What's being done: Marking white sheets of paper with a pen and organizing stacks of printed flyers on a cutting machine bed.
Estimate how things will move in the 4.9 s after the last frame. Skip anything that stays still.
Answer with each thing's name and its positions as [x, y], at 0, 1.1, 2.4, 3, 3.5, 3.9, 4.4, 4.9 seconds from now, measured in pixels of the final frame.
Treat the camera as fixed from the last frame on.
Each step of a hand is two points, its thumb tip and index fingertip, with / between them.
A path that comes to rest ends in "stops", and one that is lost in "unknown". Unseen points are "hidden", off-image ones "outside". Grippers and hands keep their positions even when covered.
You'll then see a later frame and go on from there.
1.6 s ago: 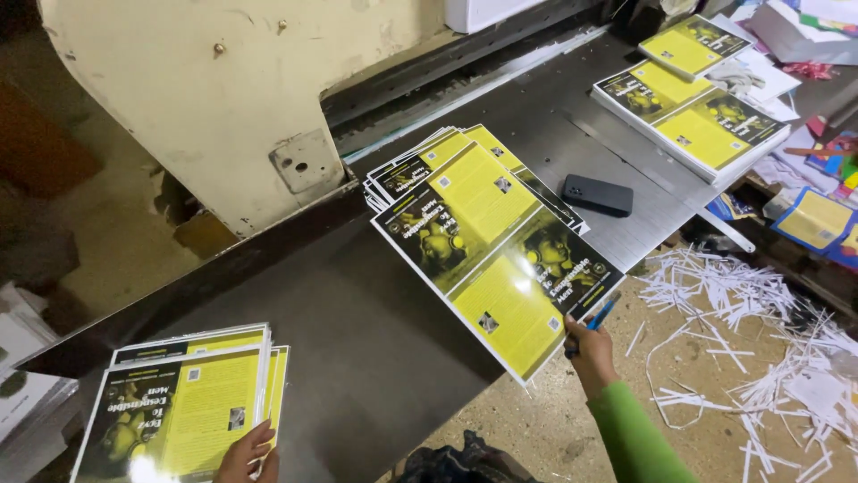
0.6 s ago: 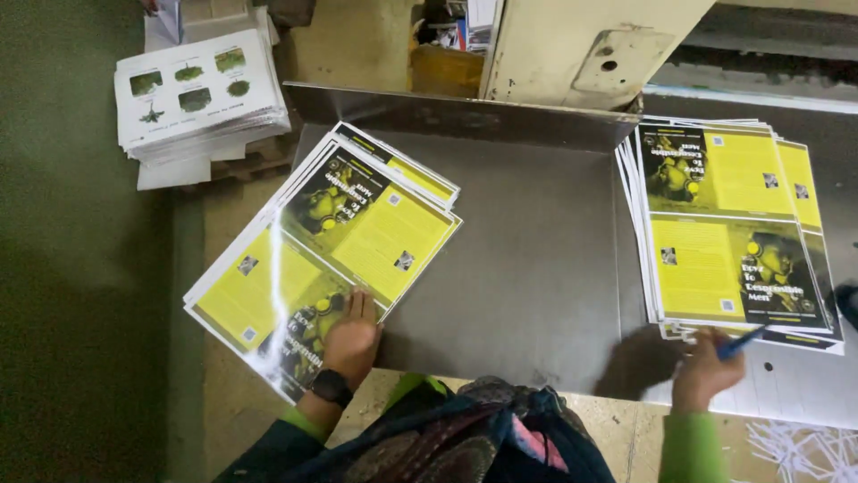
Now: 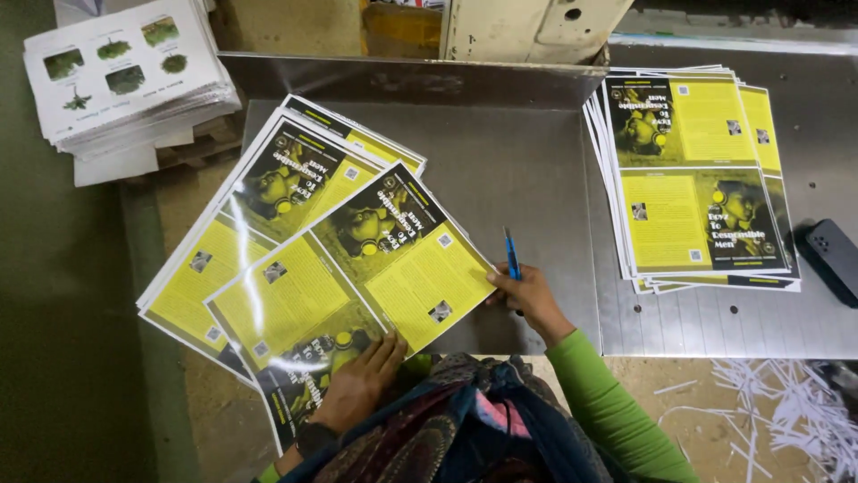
yellow and black printed sheet with white back: [349, 301] [441, 227] [414, 223] stops
blue pen-shaped cutter: [512, 260] [583, 296] [533, 209] [532, 207] [535, 226] [539, 249] [546, 281] [549, 311]
left hand: [376, 372]/[402, 341] [404, 166]/[426, 127] [493, 235]/[520, 189] [494, 234]/[519, 195] [492, 237]/[518, 195] [498, 248]/[519, 193] [521, 266]/[520, 192] [519, 266]/[519, 192]
right hand: [489, 276]/[489, 272] [542, 298]/[555, 294] [529, 218]/[530, 199] [530, 222]/[528, 204] [535, 245]/[532, 227] [542, 265]/[539, 249] [549, 299]/[546, 282] [552, 326]/[550, 310]

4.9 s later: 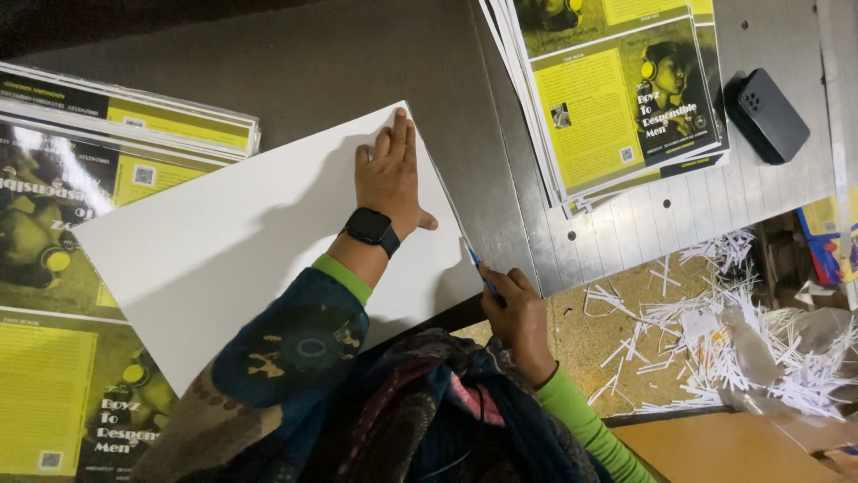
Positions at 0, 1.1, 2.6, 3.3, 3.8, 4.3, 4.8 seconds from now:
yellow and black printed sheet with white back: [275, 247] [274, 245] [334, 283] [359, 318] [422, 320] [450, 276] [347, 168]
blue pen-shaped cutter: [481, 271] [502, 324] [527, 229] [652, 295] [609, 310] [634, 287] [573, 291]
left hand: [434, 227]/[410, 129] [428, 226]/[406, 124] [371, 159]/[362, 151] [423, 191]/[410, 180] [484, 212]/[468, 205] [304, 149]/[289, 157] [6, 123]/[16, 116]
right hand: [488, 288]/[481, 270] [512, 350]/[509, 325] [485, 251]/[490, 240] [644, 304]/[649, 303] [557, 318]/[577, 313] [575, 304]/[593, 268] [522, 305]/[535, 289]

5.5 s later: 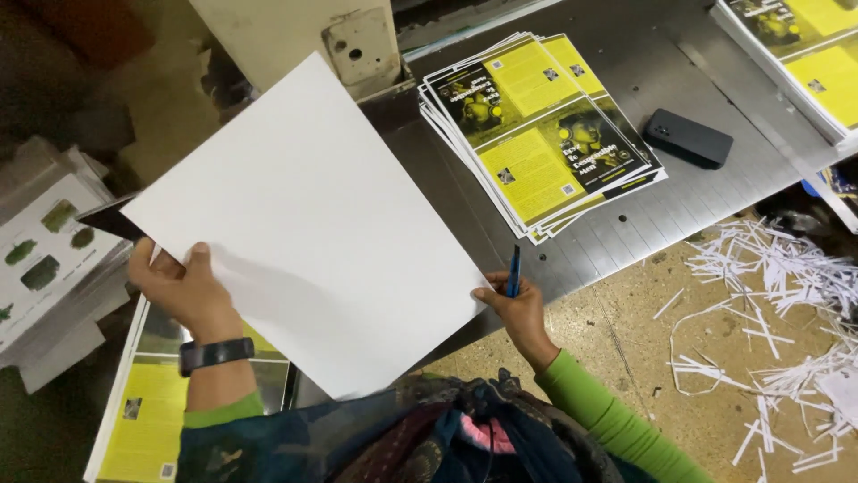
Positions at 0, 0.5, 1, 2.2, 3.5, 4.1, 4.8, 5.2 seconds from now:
yellow and black printed sheet with white back: [311, 231] [332, 288] [295, 283] [321, 286] [310, 279] [303, 280] [301, 278] [324, 297]
blue pen-shaped cutter: [513, 274] [488, 285] [418, 356] [386, 228] [440, 267] [467, 289] [494, 309] [498, 298]
left hand: [204, 247]/[147, 240] [408, 282]/[377, 242] [337, 251]/[331, 251] [384, 275]/[376, 234] [409, 263]/[379, 237] [421, 271]/[375, 234] [420, 274]/[375, 236] [405, 271]/[375, 238]
right hand: [477, 292]/[485, 283] [450, 296]/[459, 288] [410, 338]/[409, 328] [391, 234]/[381, 224] [452, 277]/[442, 271] [478, 301]/[468, 292] [513, 327]/[502, 317] [484, 312]/[495, 303]

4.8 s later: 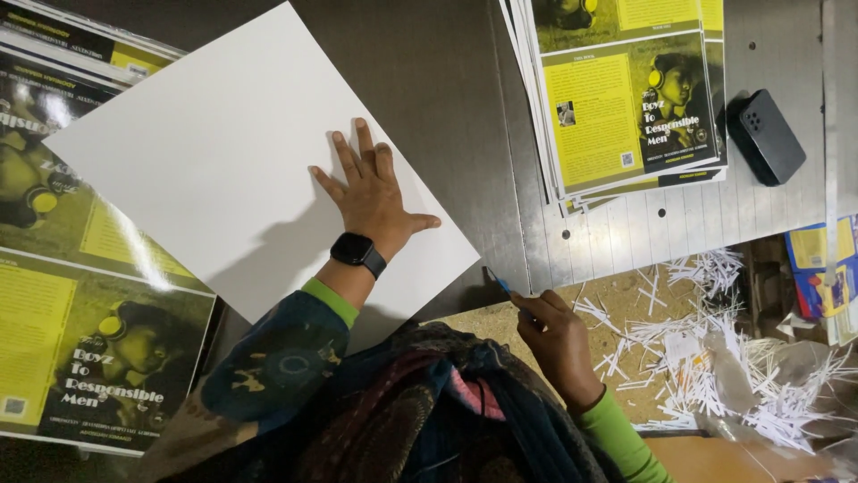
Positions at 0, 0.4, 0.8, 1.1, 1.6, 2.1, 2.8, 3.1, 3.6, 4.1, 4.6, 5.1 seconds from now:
yellow and black printed sheet with white back: [261, 185] [293, 220] [299, 227] [319, 214] [274, 201] [307, 209] [345, 224] [346, 239] [356, 248] [372, 233] [375, 242] [397, 264]
blue pen-shaped cutter: [507, 288] [516, 277] [505, 265] [480, 170] [513, 227] [557, 303] [551, 302] [554, 307] [646, 305] [536, 307] [571, 291] [632, 313]
left hand: [433, 224]/[384, 150] [412, 211]/[382, 154] [279, 79]/[256, 69] [289, 53]/[273, 50] [221, 10]/[202, 3] [259, 23]/[237, 15] [325, 48]/[312, 36] [346, 81]/[338, 74] [380, 91]/[373, 83] [405, 91]/[399, 80] [398, 99]/[393, 87] [425, 105]/[421, 100]
right hand: [523, 315]/[515, 302] [495, 290]/[509, 280] [479, 276]/[491, 262] [437, 183]/[446, 164] [482, 248]/[483, 242] [533, 317]/[531, 312] [516, 313]/[524, 305] [526, 313]/[526, 309] [607, 300]/[598, 292] [500, 317]/[514, 297] [523, 293]/[524, 293] [621, 315]/[654, 296]

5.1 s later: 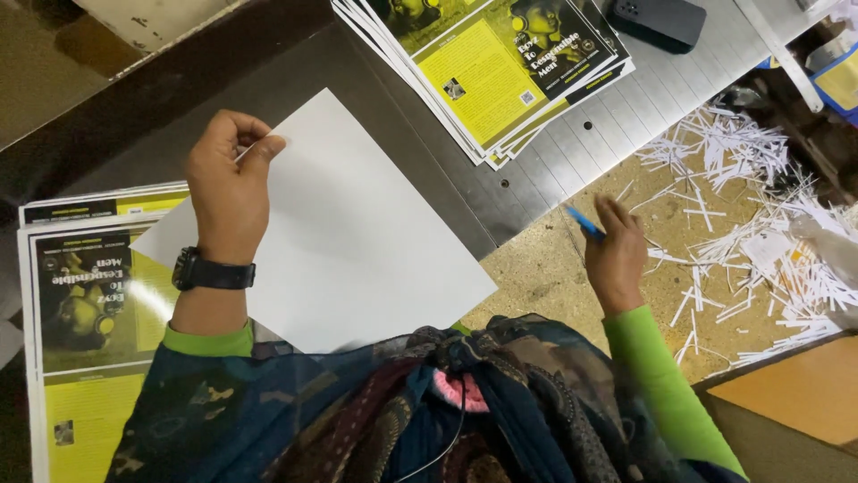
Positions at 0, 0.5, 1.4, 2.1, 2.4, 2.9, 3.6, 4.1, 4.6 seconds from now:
yellow and black printed sheet with white back: [319, 258] [352, 261] [315, 261] [297, 242] [283, 253] [215, 240] [233, 264] stops
blue pen-shaped cutter: [585, 223] [491, 219] [549, 109] [525, 190] [515, 183] [483, 191] [429, 227] [406, 221] [403, 220]
left hand: [278, 134]/[268, 131] [329, 139]/[319, 133] [262, 143]/[251, 136] [65, 205]/[35, 201] [57, 234]/[31, 236] outside [406, 275]/[398, 231] stops
right hand: [577, 229]/[595, 198] [450, 236]/[459, 223] [499, 136]/[495, 109] [487, 200]/[499, 203] [479, 196]/[484, 199] [437, 221]/[458, 217] [436, 242]/[428, 229] [423, 230]/[411, 217] [425, 230]/[414, 223]

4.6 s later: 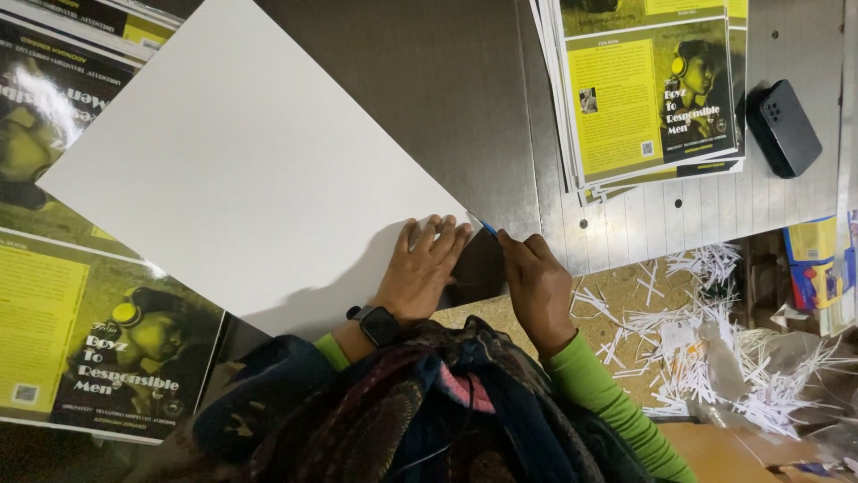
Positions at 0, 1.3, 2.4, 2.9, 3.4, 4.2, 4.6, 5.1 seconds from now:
yellow and black printed sheet with white back: [255, 177] [255, 180] [262, 191] [268, 181] [290, 165] [294, 221] [302, 209] [289, 198]
blue pen-shaped cutter: [488, 228] [496, 237] [486, 269] [532, 322] [580, 319] [546, 248] [483, 156] [460, 120]
left hand: [450, 279]/[466, 228] [450, 280]/[466, 228] [399, 329]/[396, 253] [307, 337]/[351, 299] [322, 303]/[366, 259] [446, 289]/[432, 231] [423, 179]/[436, 116] [416, 155]/[439, 99]
right hand: [508, 251]/[498, 237] [516, 259]/[505, 247] [527, 269]/[499, 247] [527, 317]/[511, 294] [591, 332]/[577, 324] [543, 277]/[546, 257] [480, 183]/[487, 156] [457, 140]/[456, 114]

